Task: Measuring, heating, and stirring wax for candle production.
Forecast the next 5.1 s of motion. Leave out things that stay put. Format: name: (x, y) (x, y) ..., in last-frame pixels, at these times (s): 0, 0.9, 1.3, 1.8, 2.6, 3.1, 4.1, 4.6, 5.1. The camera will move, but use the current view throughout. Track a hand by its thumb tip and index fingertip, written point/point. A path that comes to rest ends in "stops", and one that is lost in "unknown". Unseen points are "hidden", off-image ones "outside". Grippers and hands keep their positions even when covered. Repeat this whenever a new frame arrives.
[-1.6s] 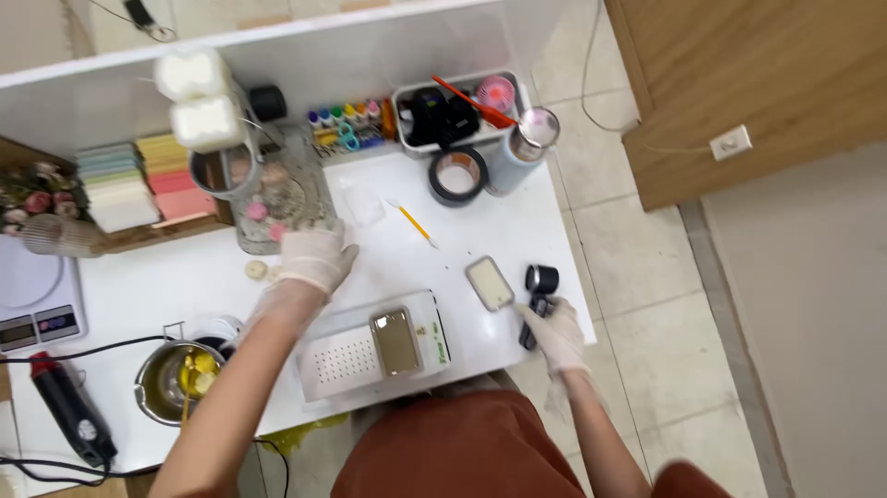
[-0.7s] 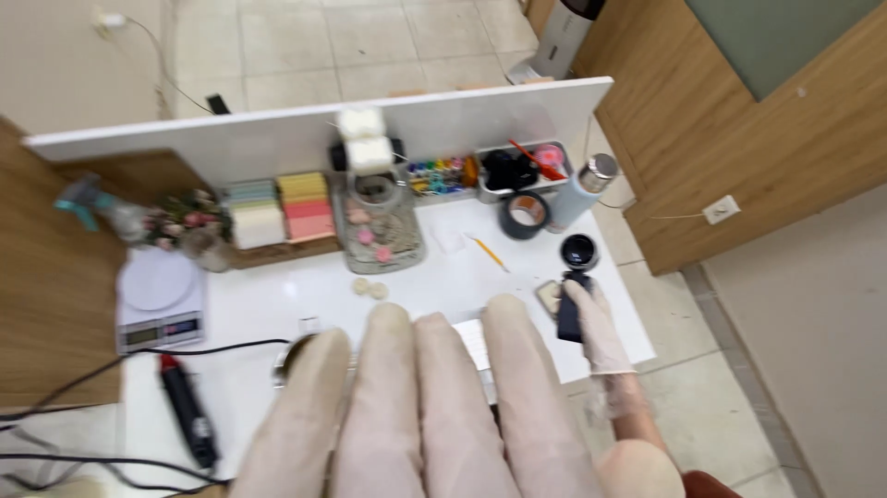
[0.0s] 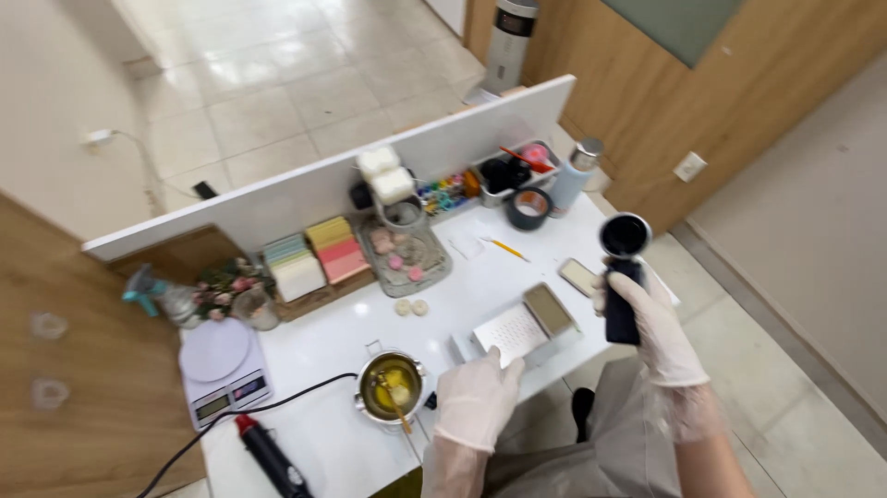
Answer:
black handheld fan: (624, 266) (662, 289) (640, 288) (627, 283) (627, 286) stops
left hand: (519, 362)/(494, 362) (546, 361)/(507, 293) (558, 352)/(522, 292) stops
right hand: (617, 276)/(608, 266) (658, 311)/(655, 294) (636, 307)/(635, 293) (618, 302)/(617, 292) (624, 310)/(635, 281) (631, 311)/(639, 284) stops

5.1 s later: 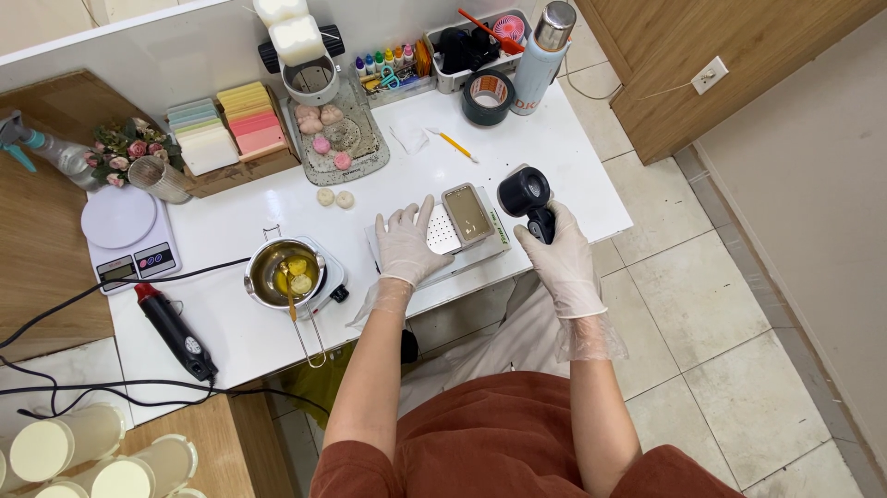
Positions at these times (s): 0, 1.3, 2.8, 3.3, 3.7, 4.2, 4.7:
black handheld fan: (529, 203) (560, 194) (568, 192) (565, 192) (563, 194) stops
left hand: (453, 263)/(428, 196) (500, 158)/(495, 196) (495, 175)/(477, 219) (493, 180)/(475, 222) (479, 164)/(470, 202) (480, 162)/(474, 202) (473, 161)/(464, 180)
right hand: (517, 228)/(542, 200) (543, 220)/(569, 198) (551, 217)/(574, 198) (548, 217)/(574, 199) (547, 219)/(572, 199) (545, 222)/(571, 201) (542, 224)/(567, 203)

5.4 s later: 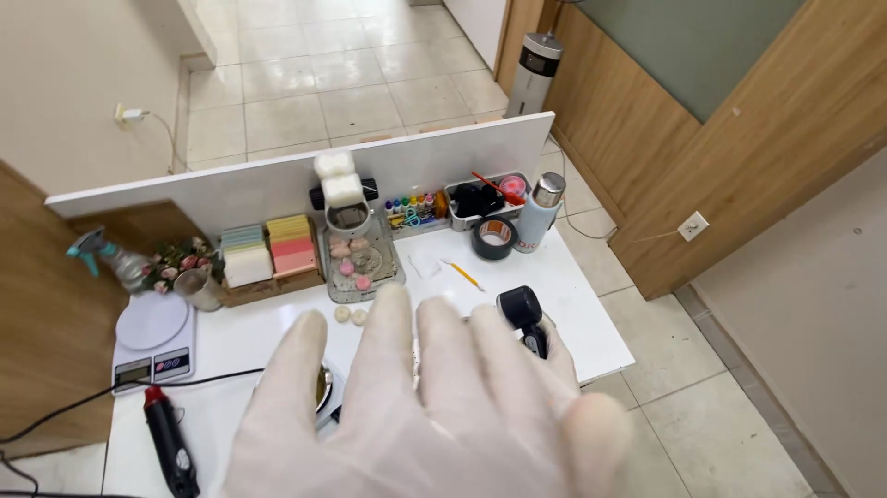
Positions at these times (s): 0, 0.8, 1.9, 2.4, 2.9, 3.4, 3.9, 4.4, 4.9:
black handheld fan: (524, 317) (540, 327) (514, 344) stops
left hand: (496, 396)/(441, 369) (450, 389)/(412, 317) (425, 363)/(426, 319) stops
right hand: (512, 350)/(528, 324) (525, 350)/(542, 334) (501, 367)/(525, 346) stops

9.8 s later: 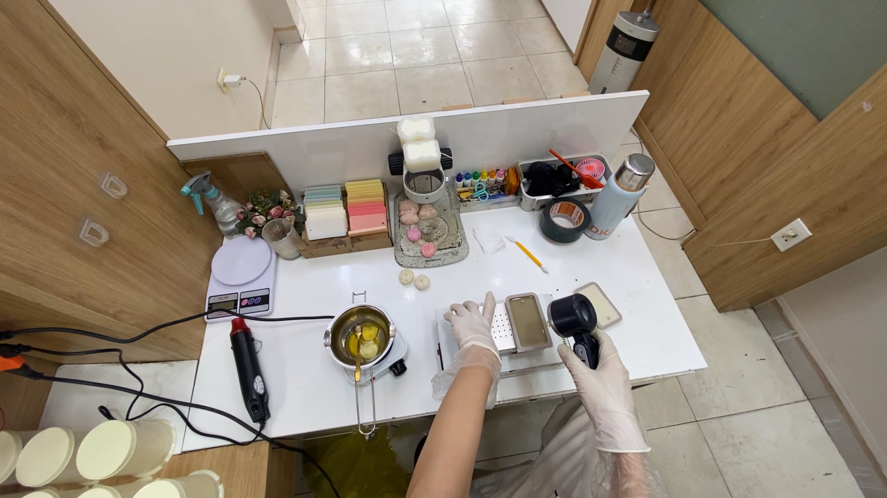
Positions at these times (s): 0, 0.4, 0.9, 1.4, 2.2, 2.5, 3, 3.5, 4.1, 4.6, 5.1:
left hand: (480, 334)/(487, 291) (480, 332)/(487, 290) (479, 331)/(487, 292) (482, 336)/(485, 293) (491, 353)/(486, 293) (490, 353)/(484, 294) (488, 348)/(485, 294) (492, 358)/(485, 296) (483, 339)/(488, 298) (494, 360)/(487, 294) (496, 359)/(488, 292)

